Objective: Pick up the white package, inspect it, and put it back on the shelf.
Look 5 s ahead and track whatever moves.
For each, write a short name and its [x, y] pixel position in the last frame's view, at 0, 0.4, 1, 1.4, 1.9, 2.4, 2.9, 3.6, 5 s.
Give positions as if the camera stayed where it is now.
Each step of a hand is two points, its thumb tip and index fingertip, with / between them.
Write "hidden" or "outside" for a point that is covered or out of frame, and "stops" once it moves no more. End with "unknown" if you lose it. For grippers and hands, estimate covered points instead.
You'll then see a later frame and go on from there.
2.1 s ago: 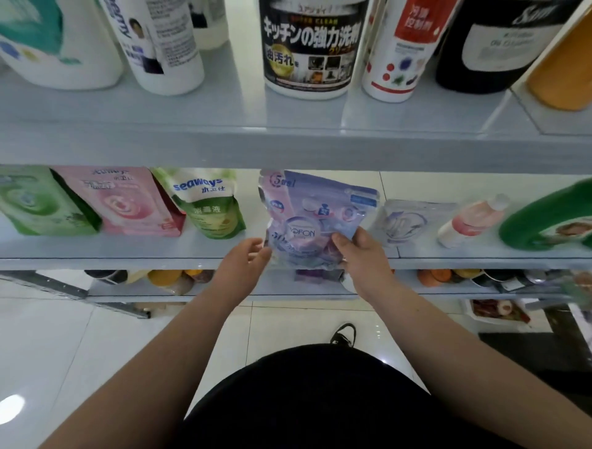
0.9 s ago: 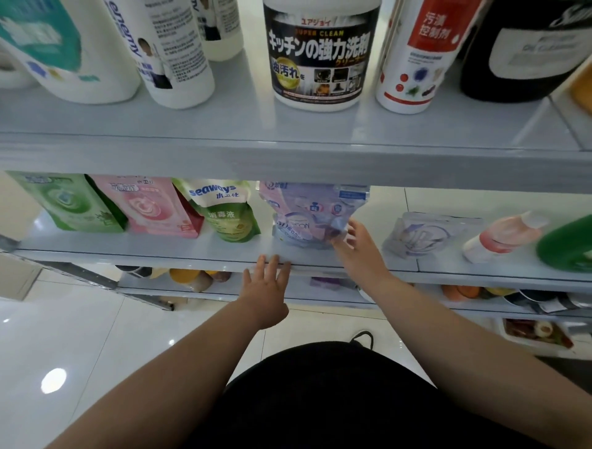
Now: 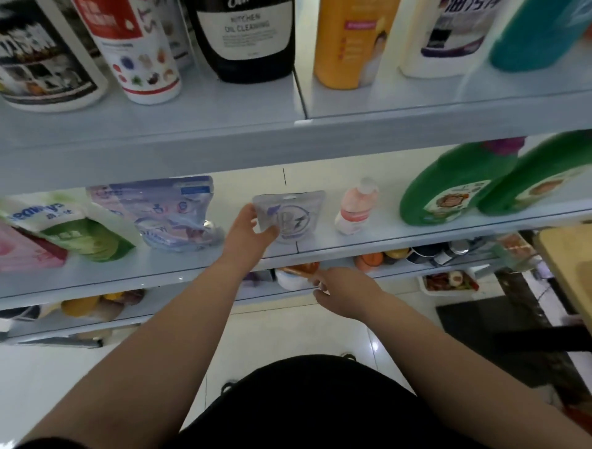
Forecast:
small white pouch: [290, 217] [305, 250] [286, 264] [238, 301] [223, 308] [264, 281] [267, 270] [225, 289] [260, 216]
left hand: [278, 224]/[266, 210] [274, 245]/[279, 240] [281, 268]/[273, 267] [245, 318]/[261, 324] [233, 348]/[238, 314] [261, 298]/[260, 282] [260, 282]/[274, 277] [225, 314]/[224, 294] [250, 291]/[249, 251]
right hand: [316, 290]/[314, 283] [333, 266]/[336, 251] [298, 260]/[291, 255] [236, 303]/[237, 294] [241, 330]/[245, 298] [270, 307]/[270, 274] [282, 245]/[262, 255] [234, 306]/[240, 283] [265, 222]/[267, 214]

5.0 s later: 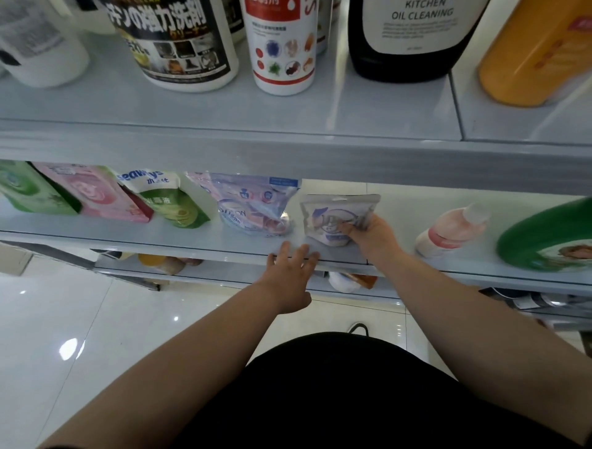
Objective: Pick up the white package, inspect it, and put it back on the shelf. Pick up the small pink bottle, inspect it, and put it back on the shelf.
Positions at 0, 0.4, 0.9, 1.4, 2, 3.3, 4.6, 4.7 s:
small pink bottle: [450, 231] [450, 231] [450, 231] [450, 231] [454, 252] [433, 351] outside outside
left hand: [309, 292]/[315, 250] [304, 295]/[317, 260] [314, 294]/[324, 264] [393, 301]/[400, 270] [469, 249]/[448, 240] [404, 368]/[428, 369] outside outside
right hand: [339, 225]/[342, 216] [354, 250]/[369, 231] [359, 281]/[366, 259] [415, 329]/[415, 315] [499, 287]/[490, 275] [465, 330]/[450, 312] outside outside

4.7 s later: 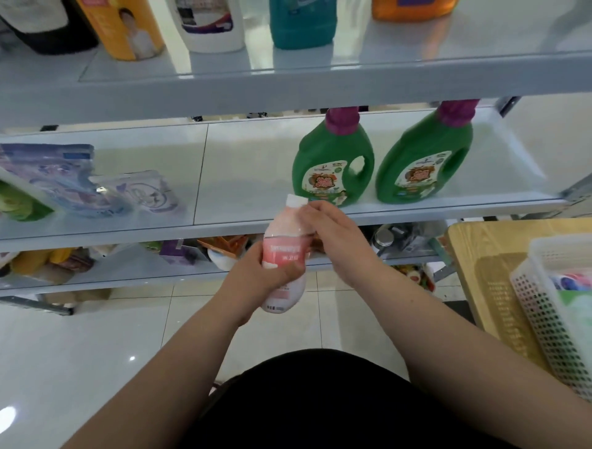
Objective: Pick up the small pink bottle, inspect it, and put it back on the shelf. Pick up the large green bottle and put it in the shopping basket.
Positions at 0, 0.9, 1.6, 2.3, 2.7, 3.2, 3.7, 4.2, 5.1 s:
small pink bottle: [286, 254] [246, 244] [210, 216] [204, 180] [204, 181] stops
large green detergent bottle: [333, 162] [333, 162] [333, 162] [333, 162] [333, 162] [333, 162] [331, 166] [336, 194] [295, 267]
left hand: [311, 266]/[291, 247] [244, 243]/[251, 237] [187, 229]/[199, 214] [197, 252]/[210, 220] [193, 255]/[208, 221] [230, 256]/[240, 236] [322, 187]/[299, 144] [330, 197]/[312, 176] [276, 244]/[290, 257]
right hand: [298, 209]/[296, 216] [248, 175]/[263, 196] [186, 209]/[213, 191] [188, 180]/[200, 161] [183, 182]/[204, 160] [263, 249]/[270, 242] [335, 236]/[338, 232] [364, 201]/[363, 196] [318, 241]/[295, 253]

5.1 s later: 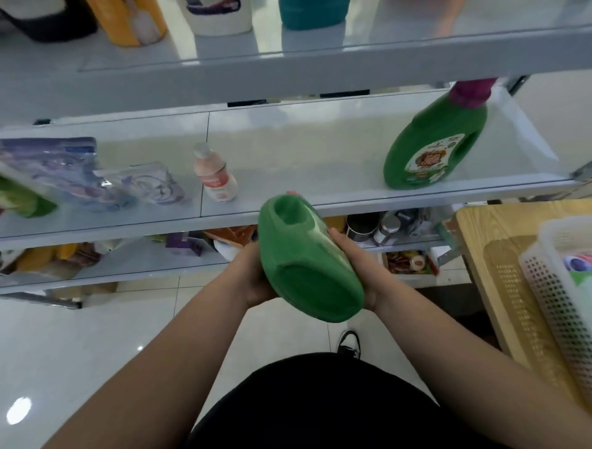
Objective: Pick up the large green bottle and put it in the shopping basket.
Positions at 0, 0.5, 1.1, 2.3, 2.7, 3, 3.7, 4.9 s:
large green detergent bottle: [308, 257] [276, 258] [273, 269] [317, 254] [286, 314] [278, 287] [288, 282] [277, 279]
left hand: [289, 235]/[304, 247] [251, 276]/[241, 261] [256, 257]/[274, 258] [304, 290]/[284, 244] [281, 326]/[273, 270] [272, 313]/[257, 263] [283, 309]/[264, 260] [264, 307]/[252, 260]
right hand: [331, 230]/[307, 243] [308, 261]/[325, 238] [281, 265]/[304, 235] [334, 211]/[346, 220] [325, 249]/[329, 254] [326, 268]/[312, 248] [329, 260]/[330, 231] [336, 272]/[316, 252]

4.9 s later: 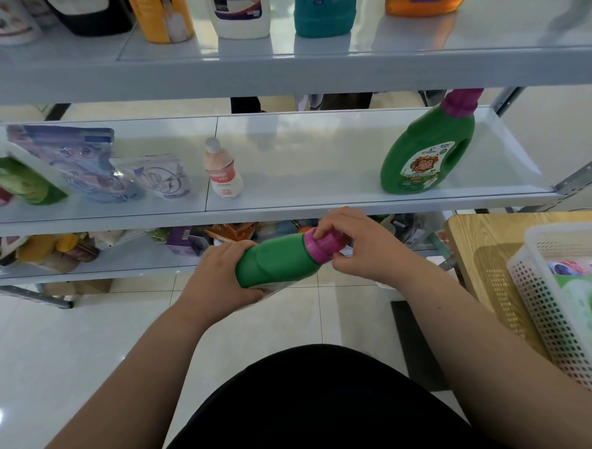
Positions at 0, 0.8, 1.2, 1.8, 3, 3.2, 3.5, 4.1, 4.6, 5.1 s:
large green detergent bottle: [280, 261] [280, 257] [281, 254] [275, 253] [419, 289] [482, 298] [586, 297] outside outside outside
left hand: [265, 291]/[256, 246] [263, 289]/[253, 240] [264, 285]/[254, 235] [259, 284]/[247, 234] [397, 281]/[394, 255] [471, 278]/[470, 254] outside outside outside outside
right hand: [335, 257]/[318, 237] [317, 230]/[325, 232] [318, 220]/[322, 218] [308, 230]/[316, 224] [476, 308]/[487, 288] [559, 330]/[571, 311] outside outside outside outside

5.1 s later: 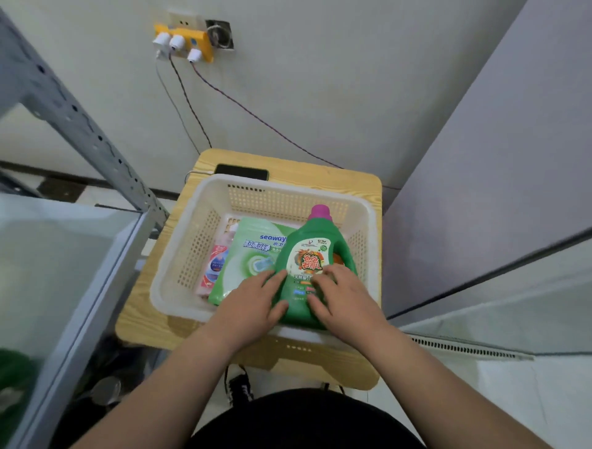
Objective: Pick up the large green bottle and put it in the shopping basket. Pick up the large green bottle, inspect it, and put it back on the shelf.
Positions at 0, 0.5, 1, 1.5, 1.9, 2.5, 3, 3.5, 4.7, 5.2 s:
large green detergent bottle: [14, 389] [14, 389] [14, 389] [14, 389] outside outside outside outside outside outside
left hand: [287, 300]/[283, 269] [214, 430]/[197, 401] outside outside outside outside outside outside outside outside
right hand: [309, 294]/[314, 282] [231, 406]/[226, 389] outside outside outside outside outside outside outside outside

